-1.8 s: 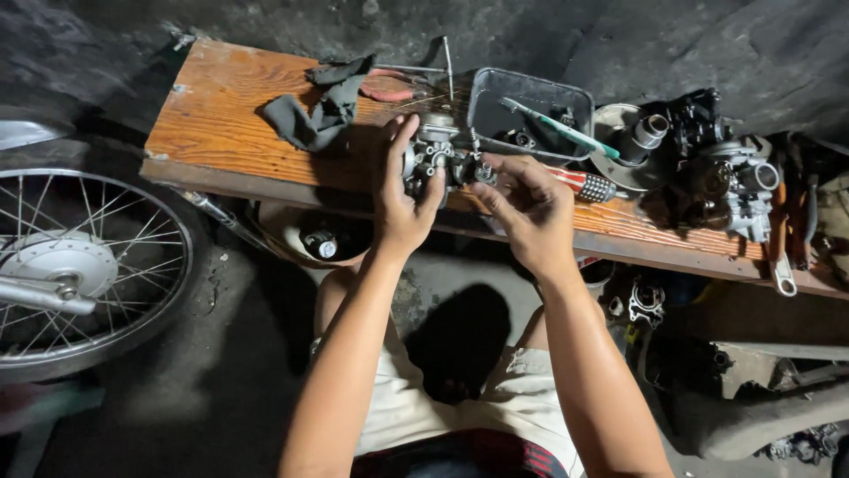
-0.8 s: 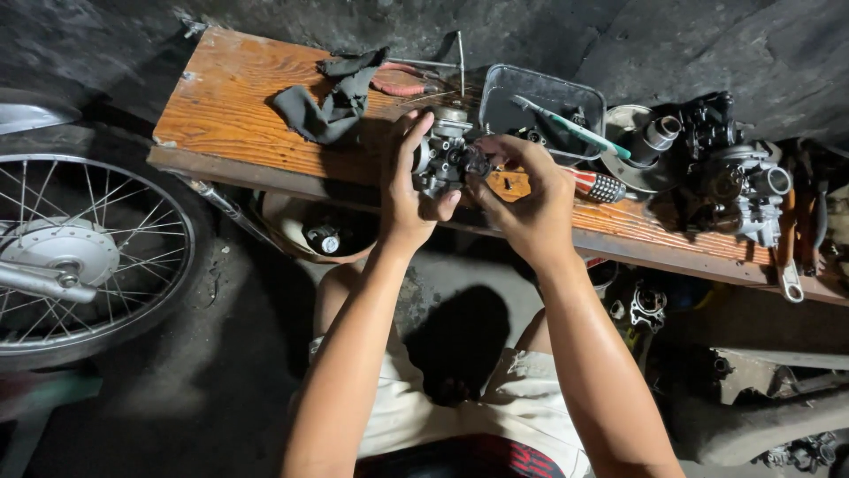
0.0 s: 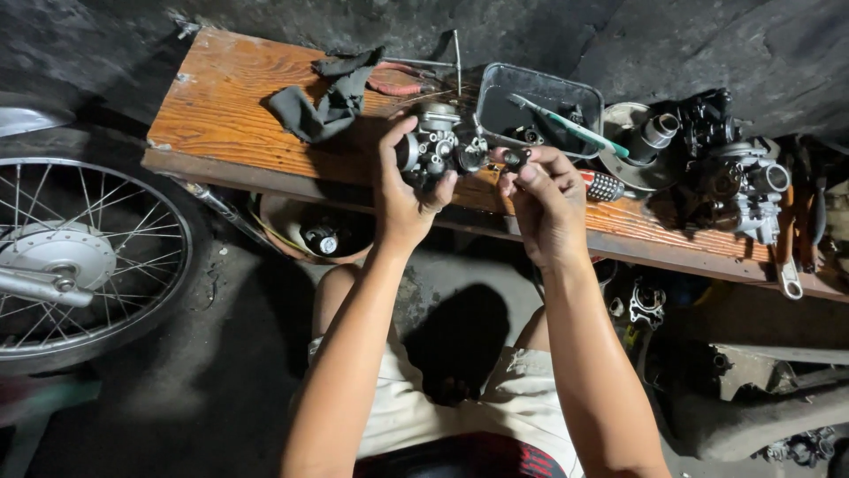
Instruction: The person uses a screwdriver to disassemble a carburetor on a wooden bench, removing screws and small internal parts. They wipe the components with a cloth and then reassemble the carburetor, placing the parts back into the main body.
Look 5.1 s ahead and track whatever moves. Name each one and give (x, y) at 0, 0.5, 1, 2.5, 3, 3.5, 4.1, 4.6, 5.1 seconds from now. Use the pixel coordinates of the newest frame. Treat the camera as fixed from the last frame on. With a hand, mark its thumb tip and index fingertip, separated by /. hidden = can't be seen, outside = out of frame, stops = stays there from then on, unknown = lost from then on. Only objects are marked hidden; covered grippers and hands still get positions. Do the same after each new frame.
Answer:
small metal cover: (513, 158) (528, 165) (521, 169) (550, 202) (534, 212) (529, 218) (531, 220) (526, 217) (532, 228)
dark gray cloth: (322, 100) (322, 100) (322, 100) (530, 242) (526, 253) (524, 236) (541, 235) (558, 231) (548, 248)
left hand: (461, 173)/(418, 119) (447, 156)/(417, 122) (439, 148)/(412, 117) (550, 232)/(550, 192) (536, 228)/(534, 207) (536, 234)/(537, 188) (548, 251)/(541, 205) (540, 242)/(529, 197) (537, 247)/(546, 217)
right hand: (525, 169)/(528, 159) (545, 169)/(543, 166) (536, 173)/(535, 167) (529, 223)/(557, 206) (527, 229)/(542, 213) (525, 231)/(537, 215) (546, 215)/(541, 204) (583, 215)/(580, 203) (546, 224)/(557, 210)

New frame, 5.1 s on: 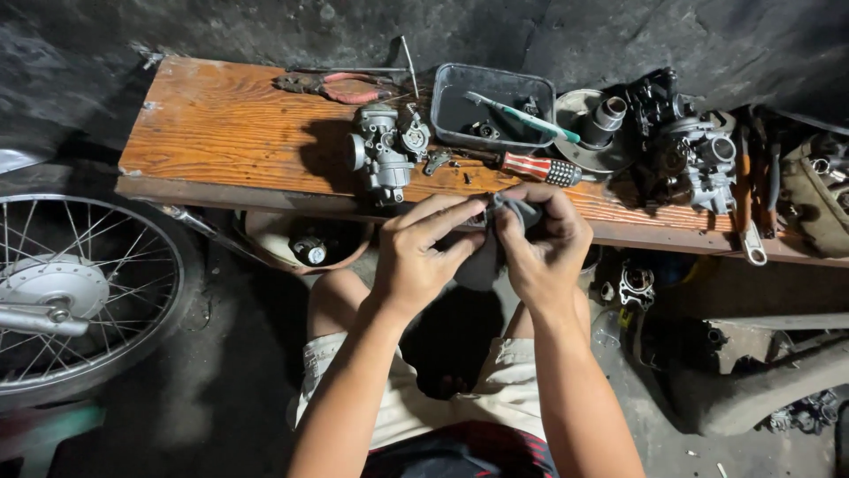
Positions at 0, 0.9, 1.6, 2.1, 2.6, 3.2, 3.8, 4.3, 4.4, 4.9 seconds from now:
small metal cover: (476, 218) (476, 212) (475, 210) (473, 218) (476, 211) (469, 205) (458, 201) stops
dark gray cloth: (496, 235) (494, 233) (494, 228) (492, 237) (494, 242) (484, 234) (478, 234) (470, 241) (472, 241) (488, 255)
left hand: (486, 235)/(486, 205) (488, 232)/(477, 202) (476, 227)/(474, 209) (478, 236)/(471, 214) (478, 226)/(472, 212) (466, 217)/(458, 207) (456, 215)/(449, 209) (455, 226)/(447, 218) (455, 225)/(448, 219) (441, 218)/(447, 212)
right hand: (494, 213)/(503, 197) (503, 204)/(510, 186) (483, 214)/(496, 202) (490, 217)/(505, 202) (502, 211)/(511, 190) (496, 206)/(504, 192) (473, 216)/(487, 203) (473, 214)/(472, 202) (474, 215)/(471, 204) (473, 221)/(471, 219)

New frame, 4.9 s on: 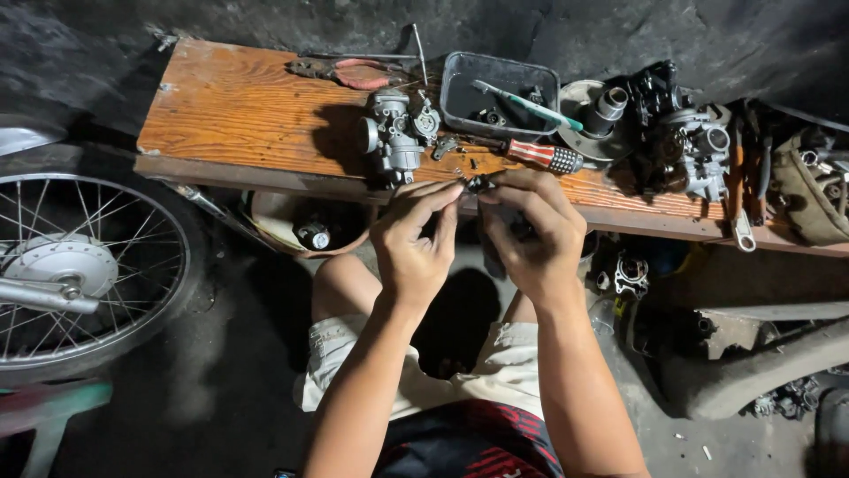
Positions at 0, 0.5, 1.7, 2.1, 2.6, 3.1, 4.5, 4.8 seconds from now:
small metal cover: (472, 185) (463, 185) (502, 191) (503, 193) (505, 187) (502, 166) (418, 129) (405, 125)
dark gray cloth: (501, 234) (488, 232) (467, 218) (466, 206) (474, 217) (460, 186) (323, 81) (323, 81)
left hand: (457, 196)/(463, 191) (457, 207)/(450, 197) (498, 218)/(468, 182) (461, 207)/(465, 173) (486, 213)/(484, 201) (448, 202)/(456, 193) (426, 174)/(379, 99) (394, 128)/(391, 117)
right hand: (487, 201)/(486, 198) (476, 208)/(478, 201) (518, 197)/(505, 175) (523, 206)/(505, 181) (517, 199)/(506, 173) (512, 173)/(498, 148) (405, 151)/(413, 119) (401, 150)/(409, 123)

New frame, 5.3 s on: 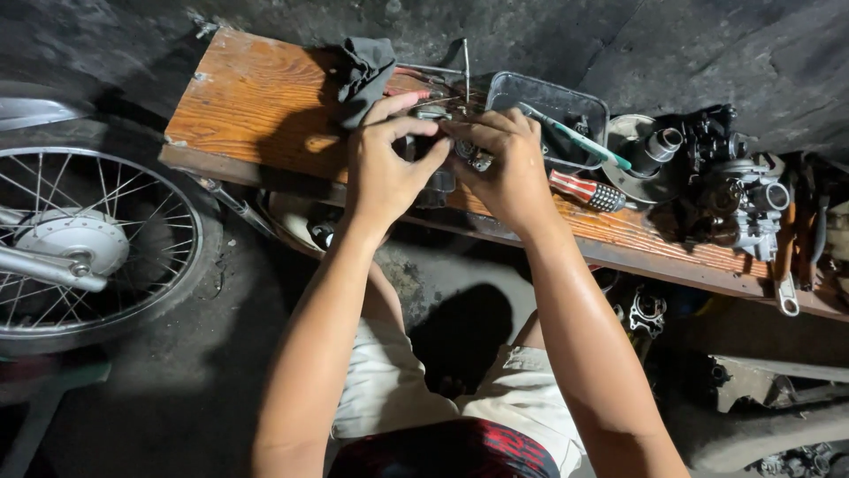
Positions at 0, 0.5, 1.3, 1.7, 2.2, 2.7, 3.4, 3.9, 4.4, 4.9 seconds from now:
silver carburetor: (435, 155) (443, 153) (518, 186) (519, 190) (522, 190) (525, 187) (515, 185) stops
small metal cover: (456, 144) (460, 148) (544, 198) (550, 204) (559, 212) (552, 200) (545, 202) (548, 200) (536, 191) (532, 188)
left hand: (452, 145)/(441, 129) (469, 194)/(439, 108) (515, 230)/(540, 147) (516, 231)/(533, 143) (520, 224)/(535, 143) (554, 219)/(535, 145) (524, 212)/(530, 146) (518, 215)/(527, 147) (515, 213)/(521, 146) (514, 212)/(517, 144)
right hand: (451, 167)/(445, 134) (462, 166)/(461, 142) (535, 208)/(553, 192) (544, 199)/(569, 176) (584, 203)/(568, 196) (566, 204)/(559, 192) (548, 208)/(554, 195) (547, 202)/(557, 192) (538, 194)/(545, 188) (532, 193)/(541, 186)

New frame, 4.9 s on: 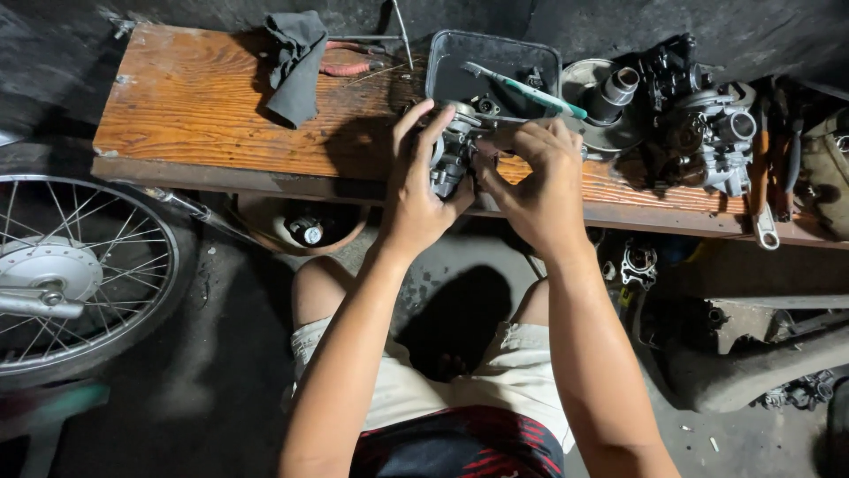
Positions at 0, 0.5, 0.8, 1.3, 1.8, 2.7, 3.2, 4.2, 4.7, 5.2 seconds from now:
silver carburetor: (455, 151) (446, 147) (445, 147) (440, 144) (436, 144) (436, 144) (438, 142) (440, 148) stops
small metal cover: (475, 151) (471, 144) (500, 131) (520, 149) (494, 159) (482, 150) (488, 145) (462, 154) stops
left hand: (469, 180)/(455, 107) (465, 178)/(440, 106) (465, 179)/(437, 107) (462, 172)/(425, 106) (458, 174)/(421, 107) (458, 174)/(423, 109) (458, 175)/(417, 111) (463, 181)/(438, 114) (461, 182)/(446, 124) (475, 170)/(453, 133)
right hand: (476, 157)/(484, 148) (474, 148)/(481, 136) (499, 142)/(510, 125) (518, 159)/(533, 145) (489, 171)/(526, 142) (482, 160)/(493, 149) (496, 145)/(502, 135) (484, 159)/(463, 143) (481, 161)/(463, 145) (470, 164)/(460, 139)

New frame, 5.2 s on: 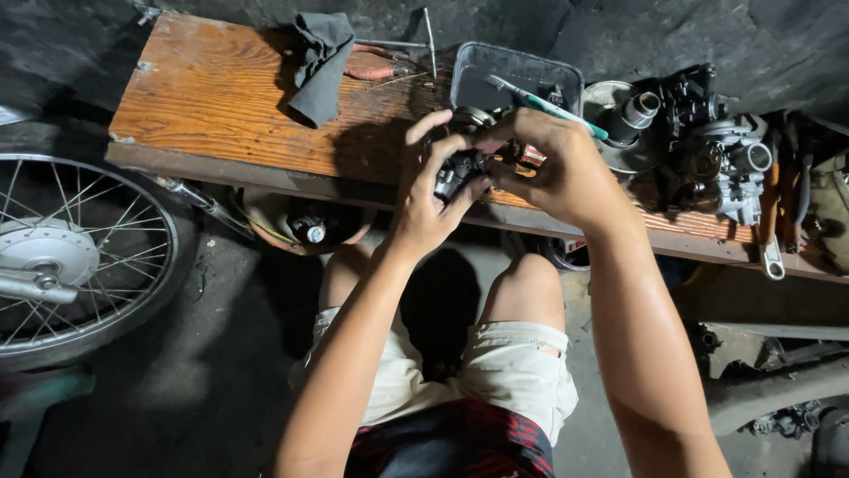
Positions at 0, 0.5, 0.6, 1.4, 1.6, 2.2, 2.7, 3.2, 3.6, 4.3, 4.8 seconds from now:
small metal cover: (483, 159) (483, 156) (483, 156) (471, 153) (472, 152) (474, 153) (476, 153) (465, 163) stops
left hand: (493, 182)/(474, 143) (486, 176)/(479, 150) (487, 177)/(482, 150) (477, 182)/(468, 126) (474, 178)/(467, 132) (484, 156)/(466, 135) (482, 162)/(469, 139) (478, 171)/(453, 149) (479, 175)/(453, 154) stops
right hand: (491, 176)/(483, 151) (488, 169)/(493, 156) (484, 163)/(492, 149) (476, 163)/(477, 152) (478, 163)/(478, 151) (483, 167)/(508, 115) (480, 169)/(514, 115) (472, 188)/(530, 142) (470, 187)/(489, 158) (466, 183)/(484, 156) (471, 184)/(479, 156)

